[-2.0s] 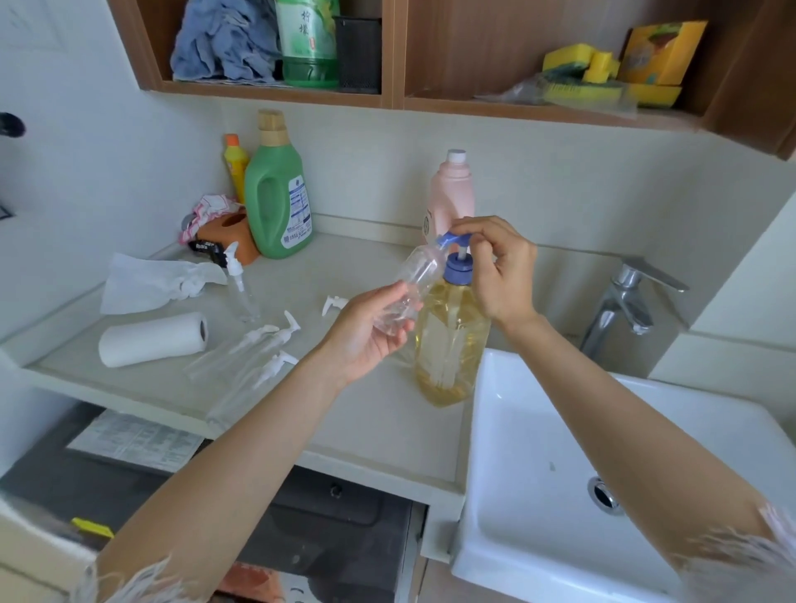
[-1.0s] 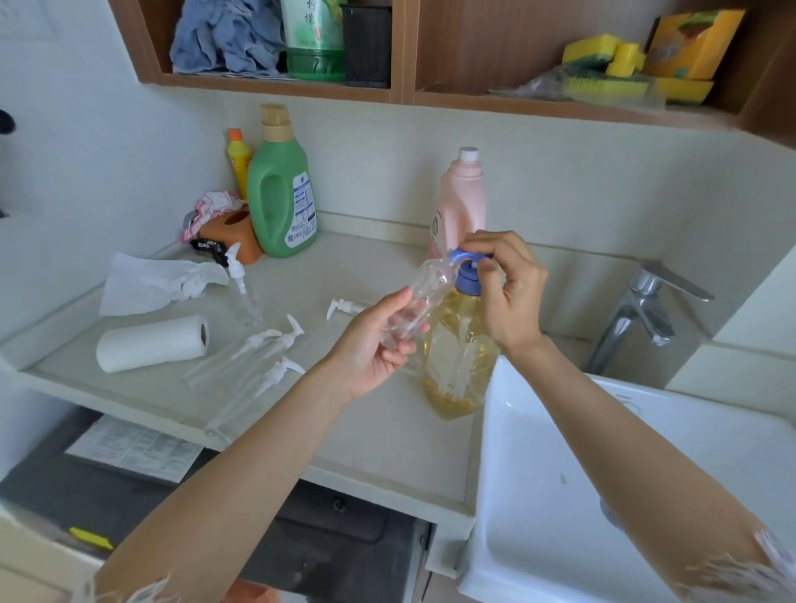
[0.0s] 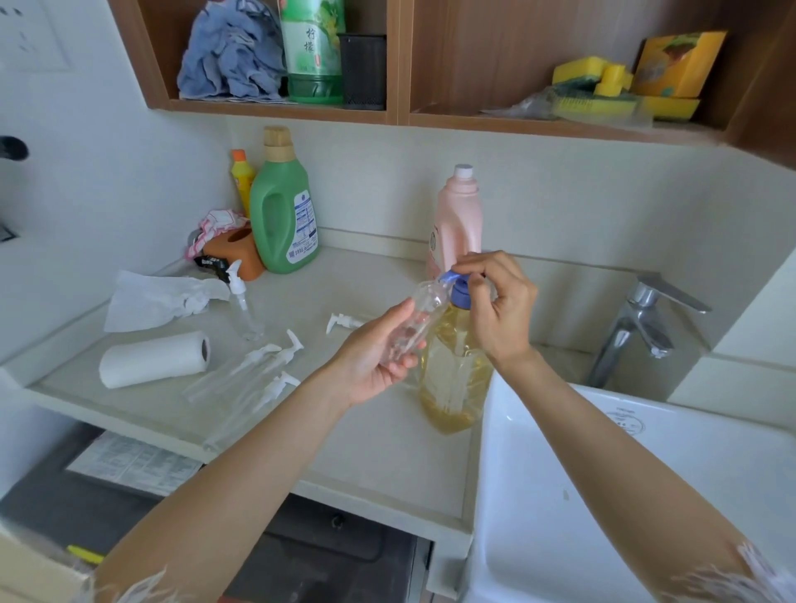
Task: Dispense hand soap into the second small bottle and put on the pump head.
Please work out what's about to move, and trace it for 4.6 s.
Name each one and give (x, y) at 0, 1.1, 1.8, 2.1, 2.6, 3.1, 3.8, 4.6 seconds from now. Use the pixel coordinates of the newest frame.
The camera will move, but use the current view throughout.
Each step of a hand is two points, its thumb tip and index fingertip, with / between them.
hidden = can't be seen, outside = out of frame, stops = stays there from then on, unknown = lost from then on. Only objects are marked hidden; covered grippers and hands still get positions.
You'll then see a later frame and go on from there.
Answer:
small clear plastic bottle: (417, 318) (417, 318) (415, 325) (414, 306) (411, 311) (413, 305) (406, 306) (406, 313)
left hand: (415, 303)/(427, 322) (420, 300)/(436, 318) (417, 312)/(426, 320) (424, 308)/(425, 303) (430, 332)/(412, 307) (433, 335)/(419, 302) (424, 338)/(407, 300) (421, 340)/(395, 320)
right hand: (482, 271)/(456, 270) (486, 264)/(453, 260) (479, 290)/(452, 270) (481, 263)/(454, 253) (477, 283)/(452, 272) (484, 253)/(452, 255) (481, 272)/(449, 259) (478, 288)/(449, 270)

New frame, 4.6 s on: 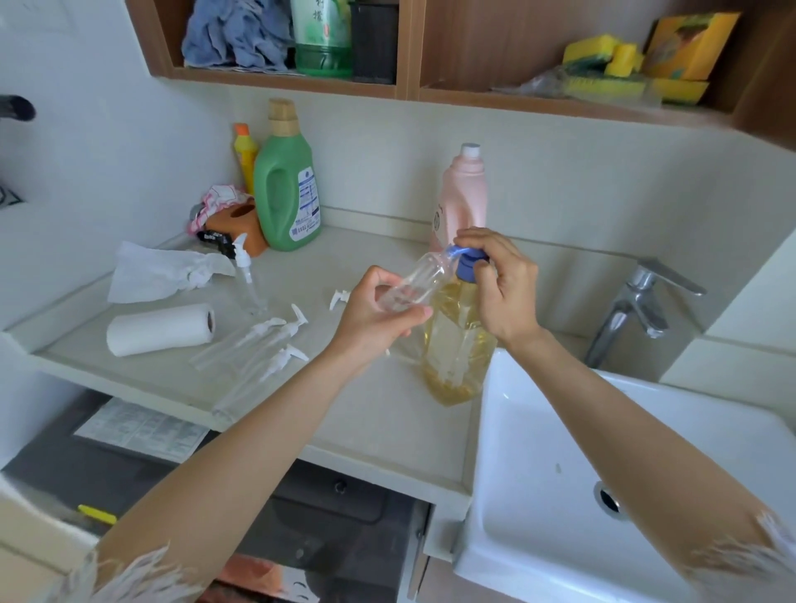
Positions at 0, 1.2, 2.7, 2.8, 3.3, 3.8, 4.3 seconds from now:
small clear plastic bottle: (414, 283) (441, 225) (425, 292) (429, 289) (424, 286) (436, 278) (419, 276)
left hand: (428, 310)/(403, 290) (413, 277)/(479, 294) (438, 321)/(426, 296) (440, 316)/(428, 289) (439, 307)/(429, 283) (444, 300)/(439, 267) (432, 299)/(420, 265)
right hand: (486, 260)/(458, 242) (463, 172)/(433, 158) (491, 239)/(478, 224) (482, 237)/(475, 222) (480, 230)/(469, 225) stops

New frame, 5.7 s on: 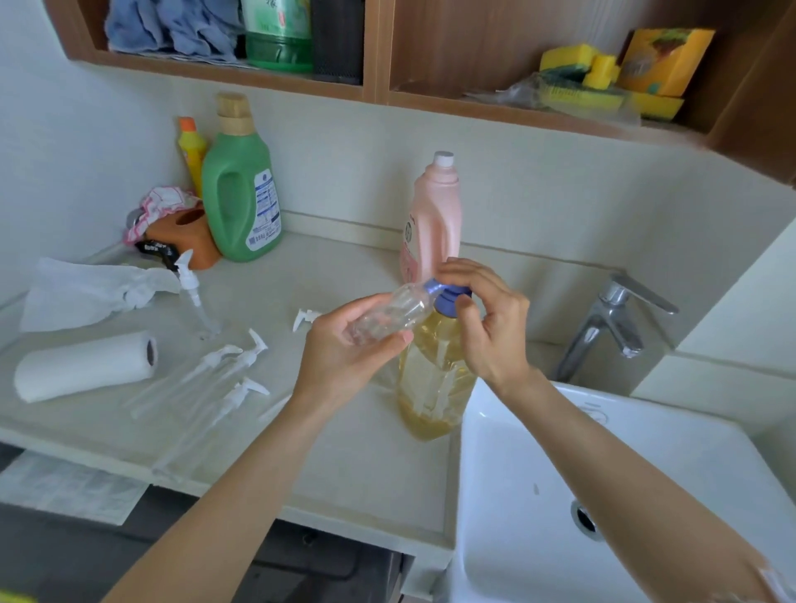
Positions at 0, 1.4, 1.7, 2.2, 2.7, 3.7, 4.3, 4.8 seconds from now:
right hand: (469, 296)/(438, 278) (476, 267)/(445, 259) (474, 291)/(440, 271) (478, 275)/(446, 257) (470, 276)/(443, 264) (473, 260)/(446, 257) (469, 297)/(444, 277) (473, 270)/(446, 259)

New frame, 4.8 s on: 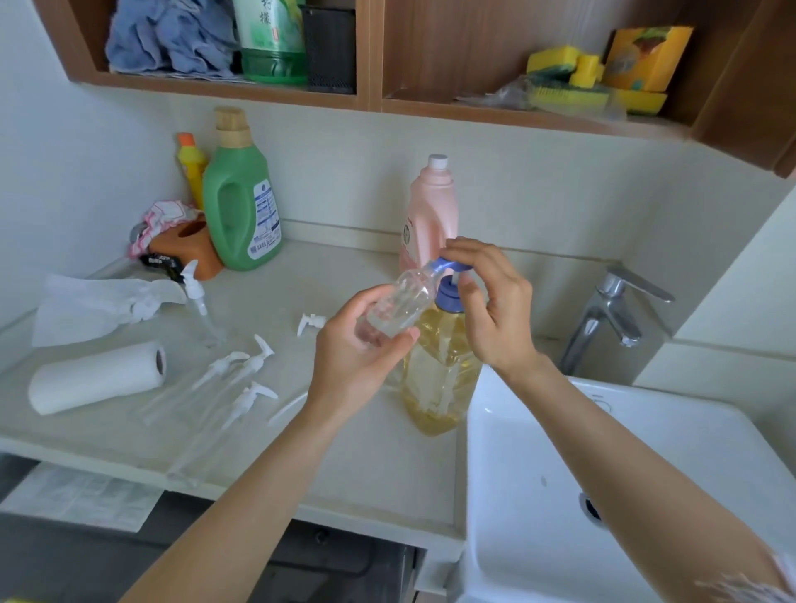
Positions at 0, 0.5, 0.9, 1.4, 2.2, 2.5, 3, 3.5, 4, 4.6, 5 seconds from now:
small clear plastic bottle: (399, 305) (398, 314) (399, 311) (401, 311) (398, 308) (401, 303) (394, 312) (398, 305) (397, 315) (354, 317) (400, 316)
left hand: (420, 327)/(404, 290) (421, 333)/(406, 297) (421, 332)/(404, 296) (424, 332)/(410, 295) (420, 327)/(406, 304) (423, 324)/(407, 294) (418, 331)/(397, 301) (420, 321)/(405, 302) (413, 332)/(402, 317) (335, 293)/(394, 321) (427, 369)/(408, 331)
right hand: (471, 264)/(445, 256) (479, 273)/(445, 266) (484, 269)/(447, 262) (483, 262)/(447, 257) (470, 274)/(438, 258) (481, 254)/(448, 249) (469, 274)/(439, 265) (480, 265)/(449, 253) (478, 286)/(449, 268) (391, 239)/(363, 246) (367, 304)/(379, 278)

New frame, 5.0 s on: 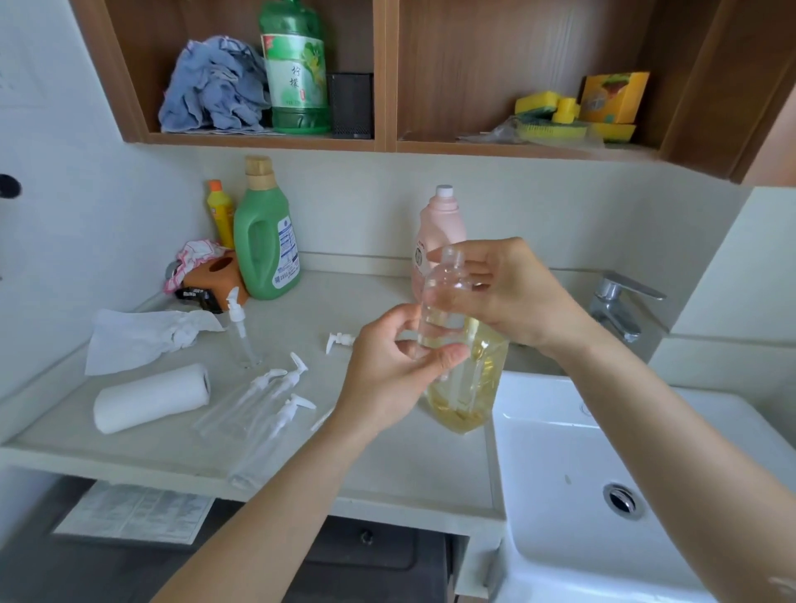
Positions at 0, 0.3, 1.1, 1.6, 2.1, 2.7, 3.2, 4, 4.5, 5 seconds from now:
small clear plastic bottle: (443, 306) (452, 318) (439, 309) (439, 322) (437, 318) (439, 313) (438, 322) (436, 311) (441, 303) (434, 322)
left hand: (468, 348)/(448, 320) (470, 345)/(476, 330) (455, 330)/(443, 307) (458, 335)/(443, 310) (456, 332)/(436, 308) (458, 324)/(446, 298) (455, 329)/(444, 312) (454, 319)/(446, 301) (458, 311)/(453, 296) (452, 328)/(438, 314)
right hand: (419, 295)/(423, 277) (450, 294)/(427, 270) (488, 265)/(467, 257) (491, 303)/(465, 283) (499, 273)/(467, 263) (500, 276)/(468, 265) (491, 291)/(463, 280) (497, 284)/(466, 271) (503, 256)/(472, 259) (498, 282)/(469, 278)

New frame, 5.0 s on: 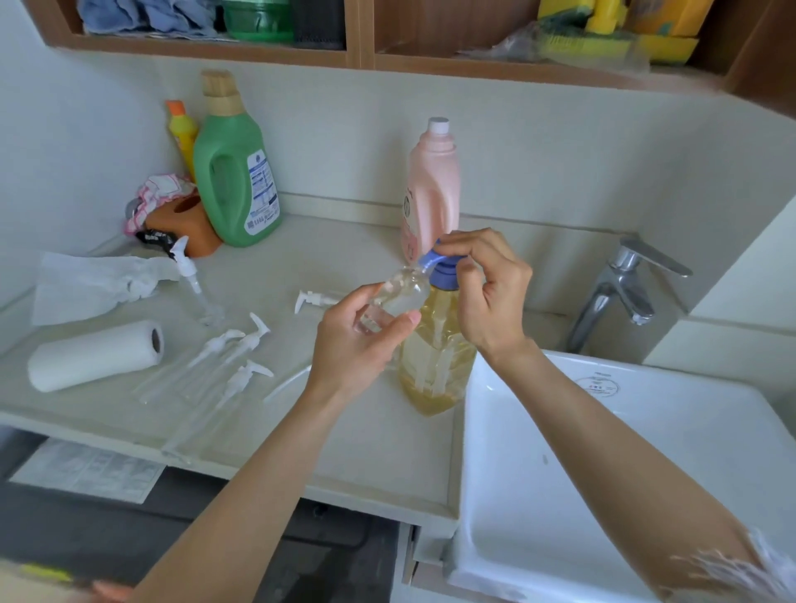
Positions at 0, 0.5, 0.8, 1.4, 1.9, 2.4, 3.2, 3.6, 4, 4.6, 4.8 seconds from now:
small clear plastic bottle: (393, 300) (395, 285) (393, 299) (329, 327) (261, 411) stops
white pump head with dip tube: (298, 374) (298, 374) (298, 374) (312, 367) (319, 362) (291, 320) (253, 378) stops
left hand: (413, 310)/(400, 290) (416, 298)/(402, 283) (413, 309)/(403, 300) (350, 341)/(344, 313) (279, 416)/(275, 390) (280, 406)/(269, 364) (282, 391)/(285, 382) (284, 388)/(275, 390) (284, 390)/(283, 383) (287, 391)/(282, 384) (289, 393)/(282, 384)
right hand: (475, 256)/(441, 248) (477, 222)/(440, 232) (472, 257)/(439, 249) (402, 267)/(376, 247) (343, 354)/(329, 333) (333, 316)/(321, 297) (262, 370)/(252, 357) (236, 386)/(252, 367) (238, 391)/(282, 369) (229, 385)/(277, 364) (242, 389)/(281, 368)

